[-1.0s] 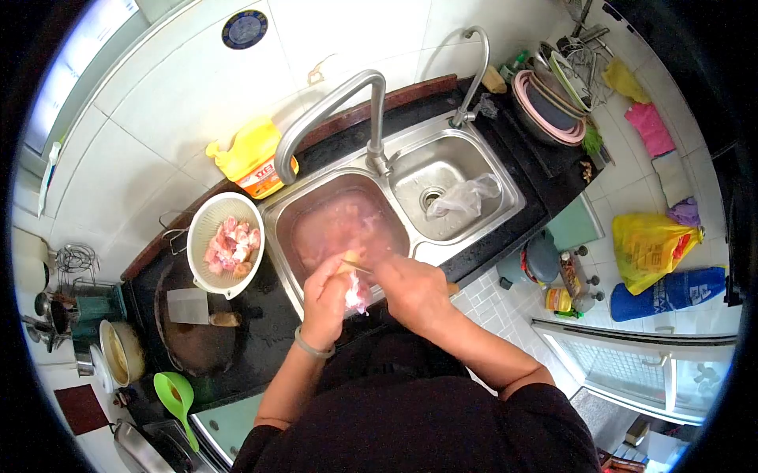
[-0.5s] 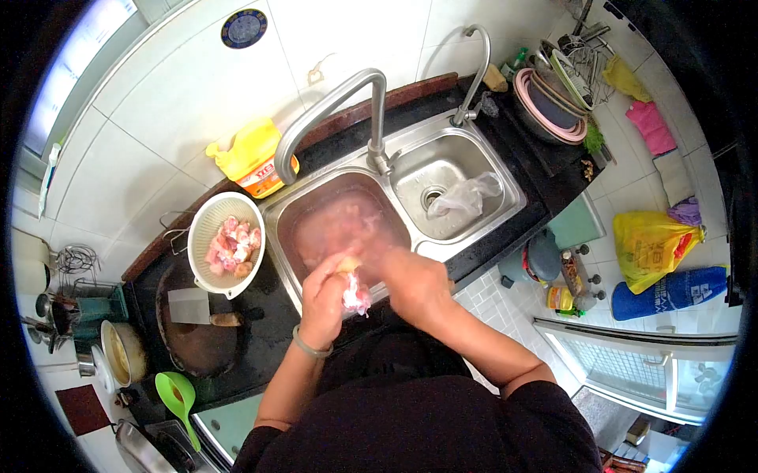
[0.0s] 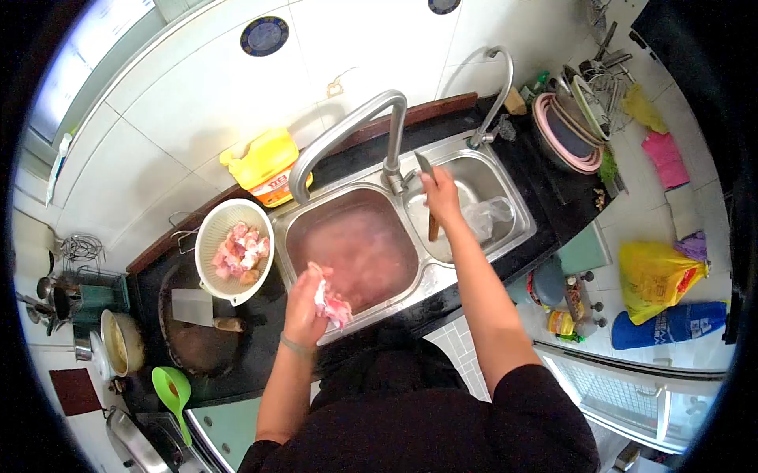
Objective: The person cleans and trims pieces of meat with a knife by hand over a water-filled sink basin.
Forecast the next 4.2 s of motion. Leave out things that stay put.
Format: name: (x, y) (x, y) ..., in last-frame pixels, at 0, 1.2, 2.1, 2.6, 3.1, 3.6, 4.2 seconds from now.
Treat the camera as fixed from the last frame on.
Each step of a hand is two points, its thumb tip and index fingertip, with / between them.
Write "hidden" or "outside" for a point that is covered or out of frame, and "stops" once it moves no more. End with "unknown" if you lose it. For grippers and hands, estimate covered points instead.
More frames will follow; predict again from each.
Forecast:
knife with wooden handle: (430, 192) (377, 198) (412, 195) (364, 254) (371, 265) (369, 280) (378, 257)
raw meat piece with yellowish skin: (330, 304) (311, 221) (309, 231) (330, 245) (335, 275) (341, 284) (345, 286)
metal faucet lever: (409, 179) (372, 180) (399, 176) stops
left hand: (312, 268)/(327, 272) (285, 206)/(309, 200) (288, 219)/(304, 210) (317, 235)/(329, 228) (326, 262)/(333, 252) (354, 282)/(355, 261) (350, 285)/(359, 280)
right hand: (423, 175)/(424, 178) (372, 197)/(369, 194) (406, 182)/(404, 182) (348, 245)/(350, 240) (352, 260)/(354, 254) (350, 278)/(349, 271) (372, 254)/(370, 251)

